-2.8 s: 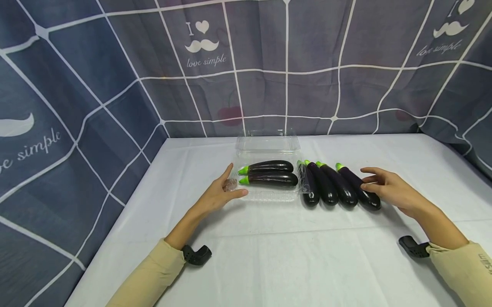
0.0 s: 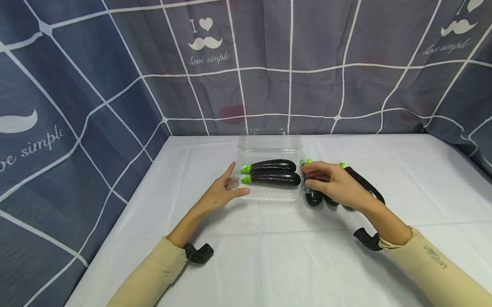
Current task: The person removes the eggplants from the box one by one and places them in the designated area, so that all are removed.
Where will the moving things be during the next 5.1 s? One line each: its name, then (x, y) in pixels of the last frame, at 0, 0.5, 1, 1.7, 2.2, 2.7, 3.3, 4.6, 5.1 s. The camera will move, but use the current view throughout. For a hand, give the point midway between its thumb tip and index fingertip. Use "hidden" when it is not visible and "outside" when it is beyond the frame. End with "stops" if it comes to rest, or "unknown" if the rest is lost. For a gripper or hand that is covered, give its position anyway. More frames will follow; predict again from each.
dark purple eggplant with green stem: (272, 178) (272, 178) (272, 178) (267, 181) (266, 182) (267, 178) (269, 174) (279, 161) (282, 158)
right hand: (302, 176) (276, 168) (269, 170) (266, 183) (266, 184) (267, 181) (267, 174) (273, 162) (275, 158)

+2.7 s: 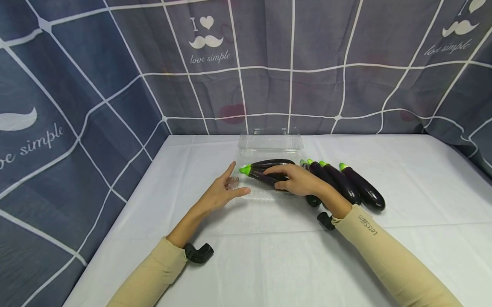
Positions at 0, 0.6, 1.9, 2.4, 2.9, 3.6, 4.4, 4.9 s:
dark purple eggplant with green stem: (268, 177) (269, 174) (280, 160) (283, 157) (286, 158) (305, 168) (350, 171) (381, 172)
right hand: (267, 180) (268, 174) (274, 161) (276, 158) (280, 158) (301, 168) (345, 170) (378, 168)

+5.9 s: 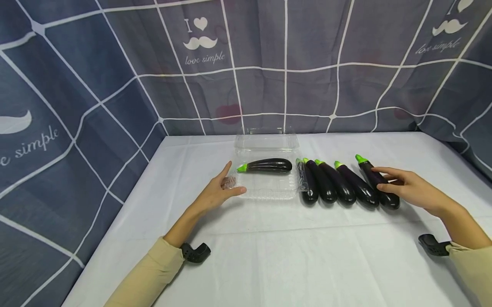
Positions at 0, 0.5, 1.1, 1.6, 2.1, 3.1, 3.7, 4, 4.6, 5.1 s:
right hand: (377, 178) (377, 179) (376, 180) (376, 181) (374, 181) (376, 177) (368, 166) (356, 165) (332, 164) (316, 164)

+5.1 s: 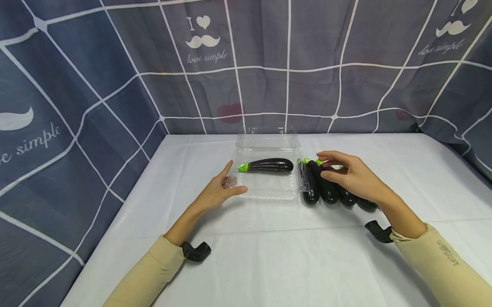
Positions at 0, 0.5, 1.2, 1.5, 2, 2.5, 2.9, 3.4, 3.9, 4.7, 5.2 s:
dark purple eggplant with green stem: (268, 165) (268, 165) (268, 165) (268, 165) (267, 164) (267, 173) (266, 174) (265, 175) (265, 176) (266, 172) (267, 171)
right hand: (318, 164) (300, 162) (281, 156) (278, 157) (273, 159) (267, 167) (263, 171) stops

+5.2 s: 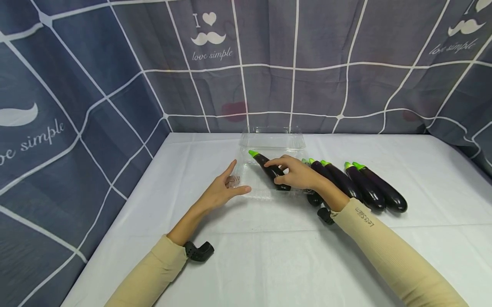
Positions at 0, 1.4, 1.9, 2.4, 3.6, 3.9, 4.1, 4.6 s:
dark purple eggplant with green stem: (271, 171) (280, 156) (305, 161) (339, 168) (402, 173) (401, 178) (401, 180) (399, 183)
right hand: (268, 174) (277, 158) (304, 162) (338, 170) (406, 172) (406, 176) (406, 179) (403, 181)

